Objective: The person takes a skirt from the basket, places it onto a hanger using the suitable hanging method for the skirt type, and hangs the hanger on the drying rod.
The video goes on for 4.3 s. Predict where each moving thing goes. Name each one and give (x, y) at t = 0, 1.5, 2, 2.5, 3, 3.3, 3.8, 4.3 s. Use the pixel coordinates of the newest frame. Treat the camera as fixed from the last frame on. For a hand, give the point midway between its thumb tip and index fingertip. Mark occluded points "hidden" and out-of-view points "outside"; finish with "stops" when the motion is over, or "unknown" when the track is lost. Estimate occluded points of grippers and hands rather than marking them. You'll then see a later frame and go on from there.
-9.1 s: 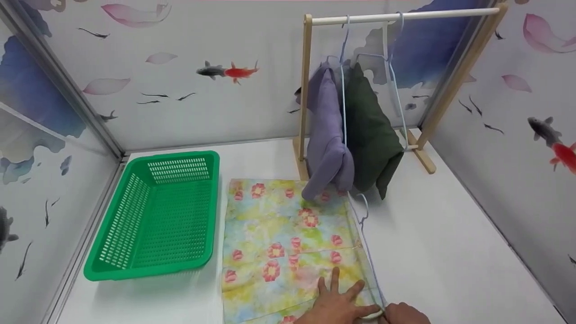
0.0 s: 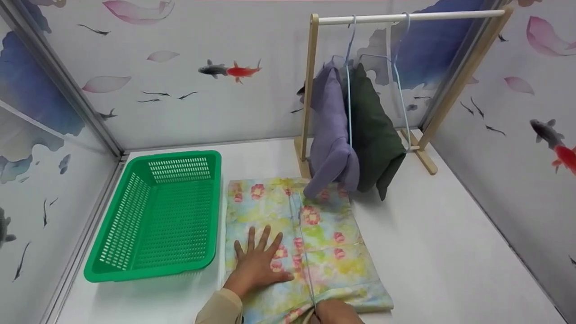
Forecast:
yellow floral skirt: (301, 252) (301, 252) (301, 252) (301, 252) (309, 247) (314, 246) (320, 254) (324, 262)
light blue wire hanger: (302, 238) (304, 238) (313, 232) (303, 225) (313, 204) (316, 182) (318, 173) (326, 173)
right hand: (323, 323) outside (317, 307) (317, 289) (344, 277) (370, 258) (415, 237) (422, 223)

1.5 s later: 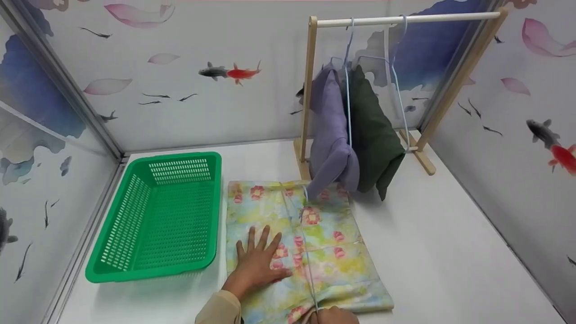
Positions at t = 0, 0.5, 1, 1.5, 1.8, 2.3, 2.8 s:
yellow floral skirt: (301, 252) (301, 252) (301, 252) (309, 247) (313, 246) (320, 253) (323, 261)
light blue wire hanger: (303, 238) (313, 232) (303, 225) (312, 204) (315, 182) (318, 173) (325, 173)
right hand: outside (317, 307) (317, 288) (343, 276) (369, 257) (413, 235) (420, 222)

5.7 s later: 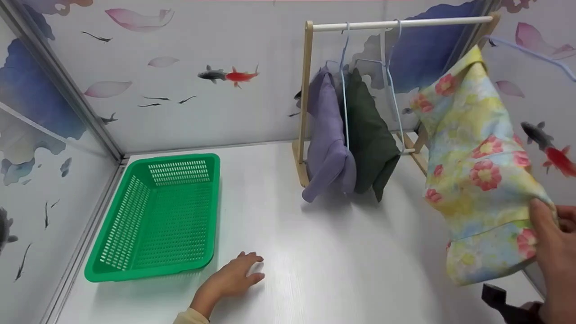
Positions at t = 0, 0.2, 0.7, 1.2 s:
yellow floral skirt: hidden (460, 167) (434, 136) (417, 124)
light blue wire hanger: hidden (526, 91) (469, 58) (442, 54)

